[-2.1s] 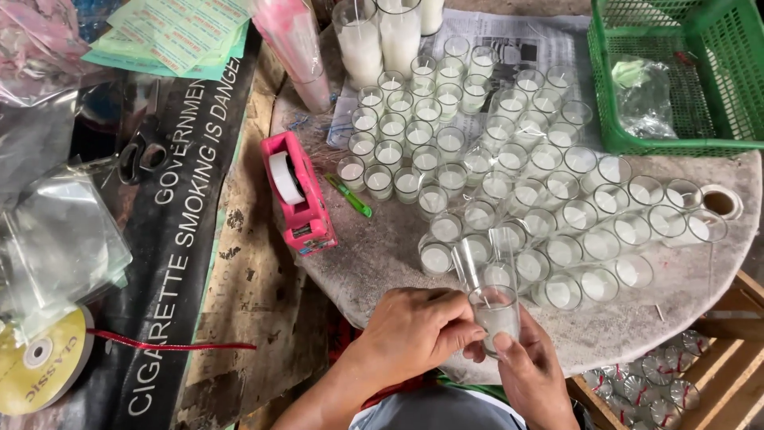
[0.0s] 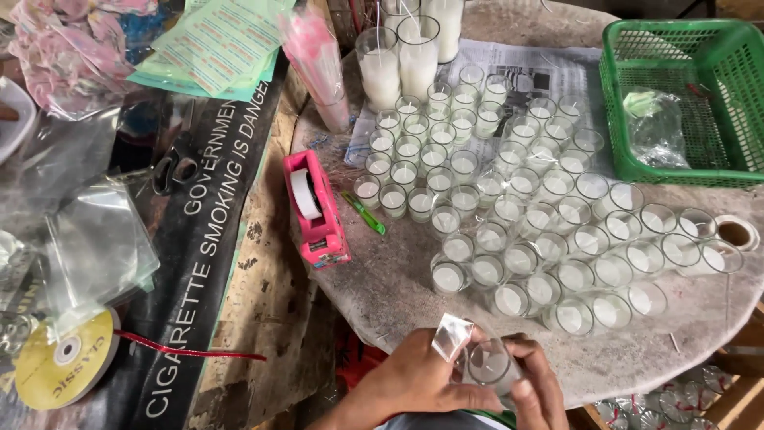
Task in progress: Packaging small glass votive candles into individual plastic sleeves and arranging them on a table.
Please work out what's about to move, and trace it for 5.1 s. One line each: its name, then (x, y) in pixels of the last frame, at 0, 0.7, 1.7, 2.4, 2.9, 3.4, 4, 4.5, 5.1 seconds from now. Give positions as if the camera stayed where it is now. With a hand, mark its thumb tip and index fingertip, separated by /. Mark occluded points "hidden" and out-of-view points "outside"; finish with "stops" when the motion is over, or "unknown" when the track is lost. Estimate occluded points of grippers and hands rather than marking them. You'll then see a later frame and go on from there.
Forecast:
glass votive candle in clear sleeve: (489, 364) (459, 146) hidden hidden hidden hidden hidden (487, 150) (487, 150)
small glass votive candle with green label: hidden hidden hidden (474, 346) (463, 315) (465, 325) (469, 342) (486, 338) (485, 331)
clear plastic sleeve: hidden hidden hidden hidden hidden outside (437, 327) (433, 320) (407, 338)
left hand: (493, 407)/(491, 345) (473, 168)/(463, 125) (465, 174)/(482, 125) (471, 362)/(483, 303) (93, 244)/(99, 260) (4, 241)/(19, 247) (414, 307)/(406, 325) (403, 298)/(408, 313) (392, 308)/(386, 316)
right hand: (523, 382)/(496, 355) (478, 370)/(475, 340) (472, 356)/(474, 342) (492, 312)/(472, 303) (445, 340)/(456, 292) unknown

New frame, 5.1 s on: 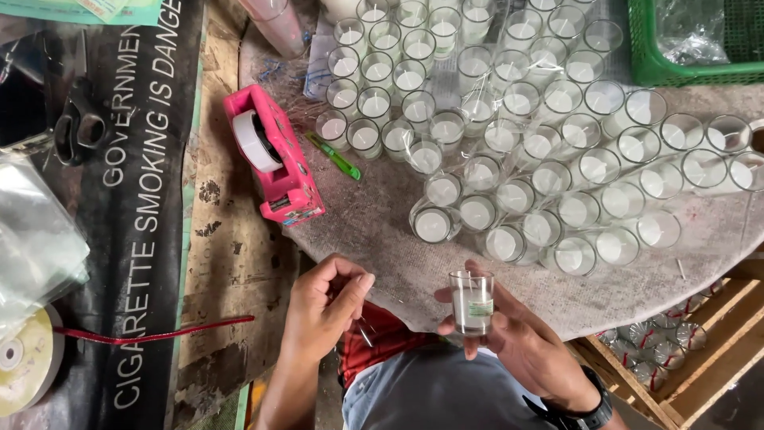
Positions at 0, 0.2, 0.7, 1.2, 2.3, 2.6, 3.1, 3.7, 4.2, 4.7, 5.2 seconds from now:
small glass votive candle with green label: (473, 303) (472, 304) (474, 307) (472, 315) (468, 319) (456, 317) (433, 336) (442, 352) (441, 353) (433, 334) (469, 353)
clear plastic sleeve: (388, 311) (388, 307) (406, 300) (419, 281) (462, 296) (453, 297) (428, 313) (435, 336) (427, 323) (419, 310) (453, 320)
left hand: (368, 279)/(363, 288) (366, 277)/(360, 287) (360, 273)/(354, 285) (348, 268)/(345, 280) (277, 223)/(276, 221) (274, 229)/(277, 228) (409, 353)/(408, 350) (447, 351)/(458, 327) (471, 422)/(461, 327) (428, 400)/(429, 291) (394, 342)/(443, 334)
right hand: (508, 322)/(467, 263) (493, 329)/(466, 263) (491, 336)/(467, 265) (491, 348)/(466, 273) (481, 352)/(466, 279) (472, 351)/(453, 279) (451, 368)/(434, 284) (451, 381)/(419, 316) (452, 380)/(440, 285) (452, 367)/(432, 285) (485, 398)/(448, 299)

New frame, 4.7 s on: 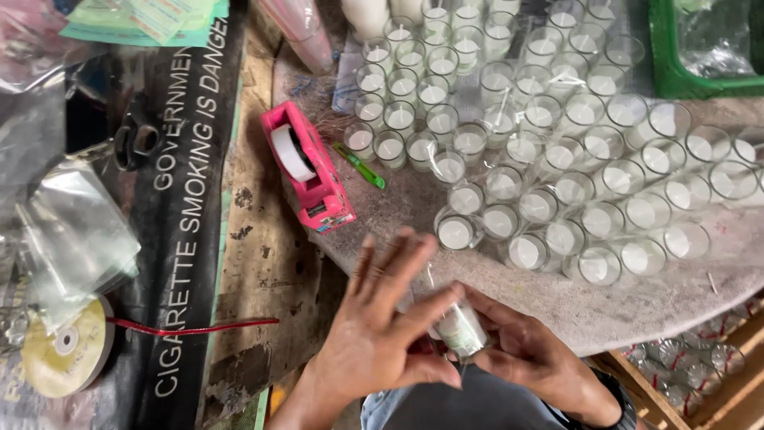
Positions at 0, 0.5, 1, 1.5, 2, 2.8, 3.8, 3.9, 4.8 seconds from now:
small glass votive candle with green label: (458, 327) (493, 350) (497, 311) (508, 316) (507, 319) (497, 321) (496, 326) (493, 322) (488, 307)
clear plastic sleeve: (445, 305) (477, 318) (461, 277) (479, 283) (490, 288) (497, 288) (500, 295) (496, 286) (474, 271)
left hand: (454, 389)/(456, 284) (418, 337)/(466, 334) (386, 268)/(395, 279) (407, 285)/(402, 290) (425, 286)/(418, 286) (454, 297)/(444, 291) (472, 322)/(458, 318) (475, 321)/(457, 321) (481, 310)/(461, 318)
right hand: (477, 360)/(456, 283) (510, 389)/(473, 296) (518, 325)/(482, 278) (529, 327)/(481, 290) (535, 325)/(485, 292) (509, 328)/(489, 297) (505, 338)/(483, 293) (510, 332)/(485, 288) (494, 332)/(493, 278)

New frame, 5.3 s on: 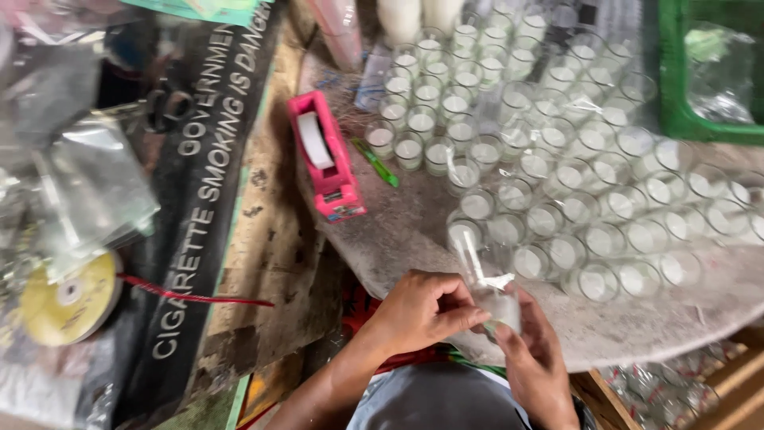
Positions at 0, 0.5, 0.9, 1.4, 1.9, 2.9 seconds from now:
small glass votive candle with green label: (498, 306) (510, 307) (516, 300) (512, 294) (516, 300) (535, 307)
clear plastic sleeve: (488, 275) (506, 276) (513, 270) (504, 259) (510, 267) (530, 275)
left hand: (479, 307)/(460, 307) (320, 182)/(315, 183) (329, 210)/(327, 210) (323, 237)/(324, 237) (508, 318)/(479, 315) (518, 318)/(493, 311)
right hand: (500, 327)/(496, 286) (514, 330)/(508, 288) (521, 318)/(514, 276) (524, 309)/(501, 272) (513, 321)/(522, 278) (545, 319)/(528, 277)

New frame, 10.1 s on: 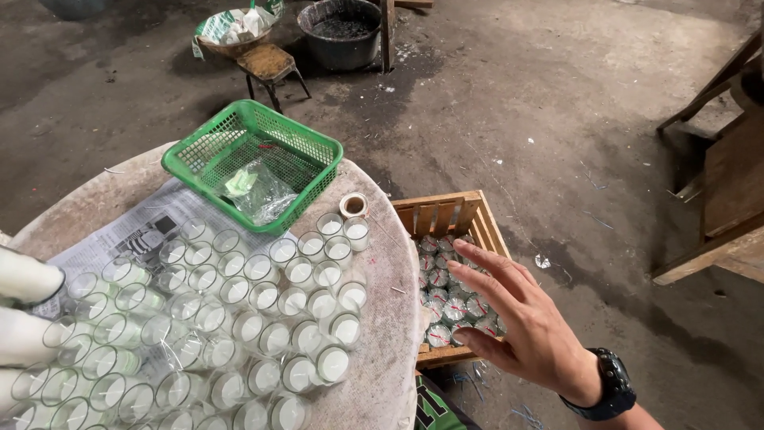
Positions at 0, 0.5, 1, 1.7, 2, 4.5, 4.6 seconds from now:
right hand: (458, 332)/(452, 267) (433, 379)/(426, 355) (450, 408)/(445, 379) (374, 322)/(372, 295) (372, 317)/(365, 294) unknown

